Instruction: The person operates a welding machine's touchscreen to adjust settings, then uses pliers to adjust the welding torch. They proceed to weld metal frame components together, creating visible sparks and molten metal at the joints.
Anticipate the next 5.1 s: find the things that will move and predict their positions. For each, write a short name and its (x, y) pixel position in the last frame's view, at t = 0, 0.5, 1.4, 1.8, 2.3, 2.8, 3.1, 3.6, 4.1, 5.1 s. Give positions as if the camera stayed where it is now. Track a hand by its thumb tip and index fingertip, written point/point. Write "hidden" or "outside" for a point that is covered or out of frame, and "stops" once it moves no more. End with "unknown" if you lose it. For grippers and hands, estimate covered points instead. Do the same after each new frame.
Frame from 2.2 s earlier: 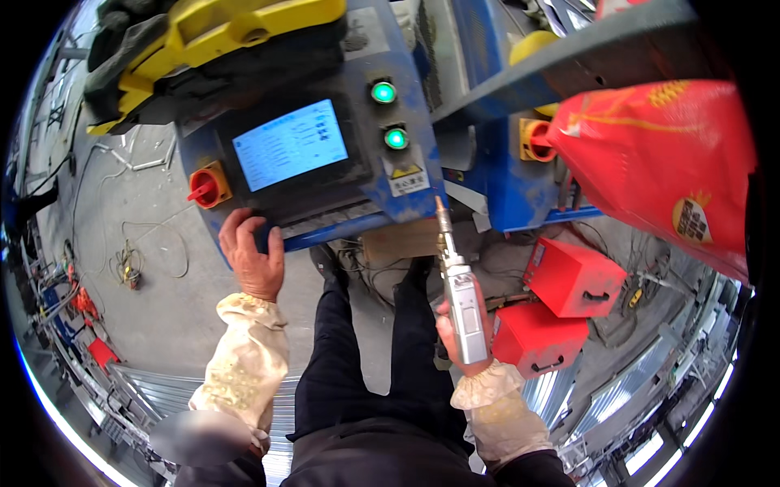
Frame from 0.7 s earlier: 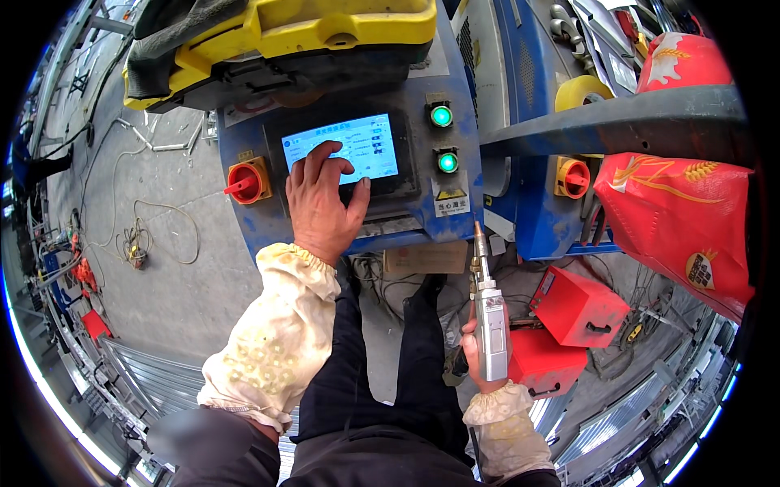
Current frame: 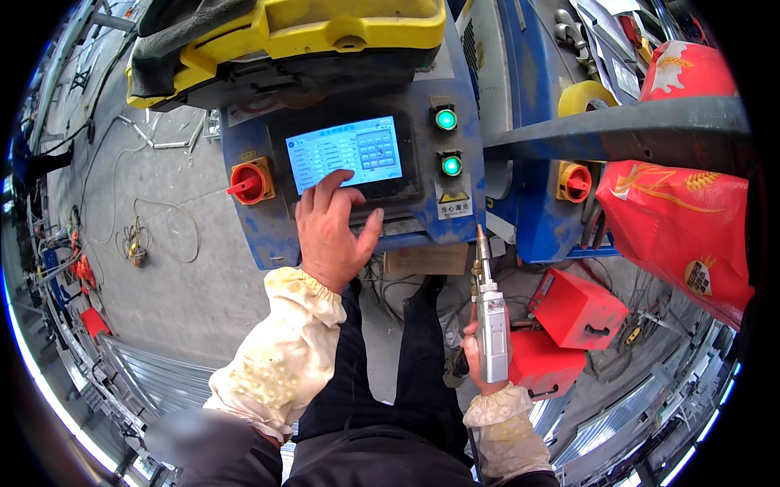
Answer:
left hand: (372, 213)/(356, 203) (377, 222)/(362, 208) (393, 221)/(380, 207) (395, 221)/(382, 208) (411, 208)/(397, 193) (408, 222)/(393, 204) (395, 232)/(382, 215) (393, 232)/(380, 215) (393, 219)/(380, 204) (388, 222)/(376, 204)

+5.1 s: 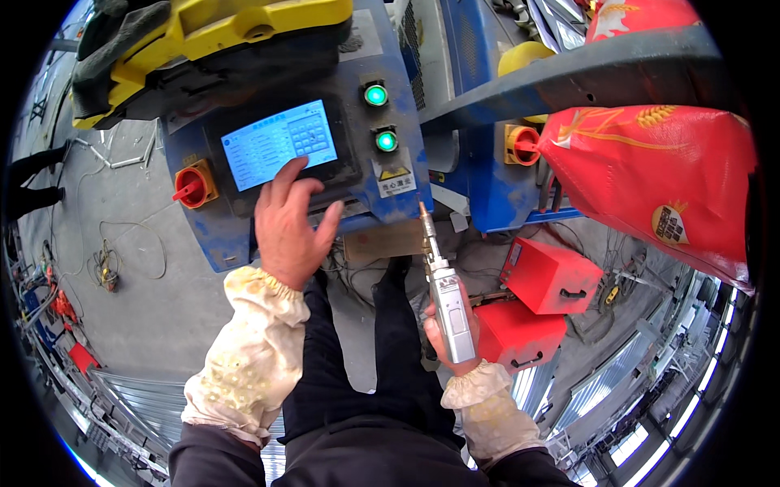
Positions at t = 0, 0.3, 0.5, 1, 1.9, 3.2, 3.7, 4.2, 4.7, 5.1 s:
left hand: (331, 207)/(316, 191) (308, 256)/(297, 245) (310, 266)/(300, 255) (318, 269)/(307, 257) (318, 269)/(310, 254) (312, 257)/(303, 246) (330, 212)/(323, 196) (335, 214)/(327, 195) stops

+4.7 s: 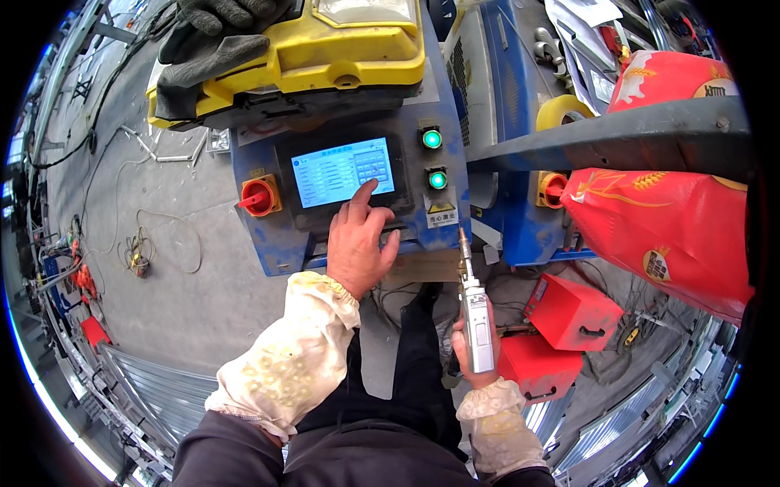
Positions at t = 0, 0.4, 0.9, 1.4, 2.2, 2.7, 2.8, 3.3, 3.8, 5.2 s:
left hand: (392, 235)/(386, 219) (388, 236)/(382, 221) (388, 236)/(382, 218) (389, 239)/(384, 224) (393, 233)/(387, 216) (380, 258)/(375, 241) (368, 267)/(365, 250) (368, 257)/(360, 244) (368, 256)/(358, 245) unknown

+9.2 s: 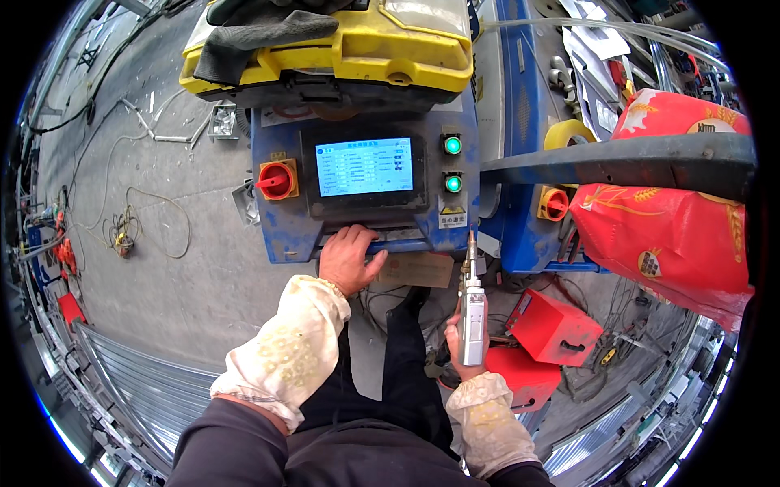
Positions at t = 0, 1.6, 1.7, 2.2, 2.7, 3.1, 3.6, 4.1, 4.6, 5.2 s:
left hand: (383, 252)/(374, 237) (363, 208)/(362, 196) (361, 199)/(363, 187) (361, 197)/(367, 182) (354, 206)/(357, 188) (361, 212)/(362, 197) (364, 209)/(366, 193) (366, 205)/(368, 188) stops

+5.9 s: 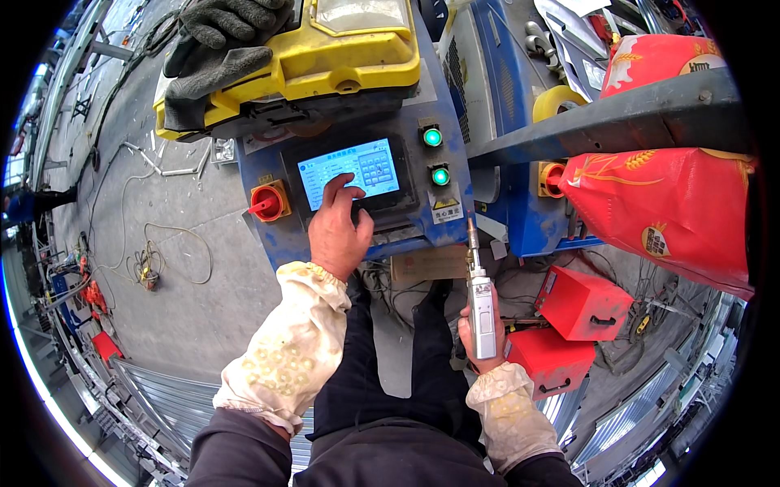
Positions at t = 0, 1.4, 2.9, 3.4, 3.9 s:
left hand: (360, 213)/(359, 197) (382, 230)/(381, 214) (391, 226)/(391, 209) (387, 253)/(389, 238) (381, 259)/(382, 246)

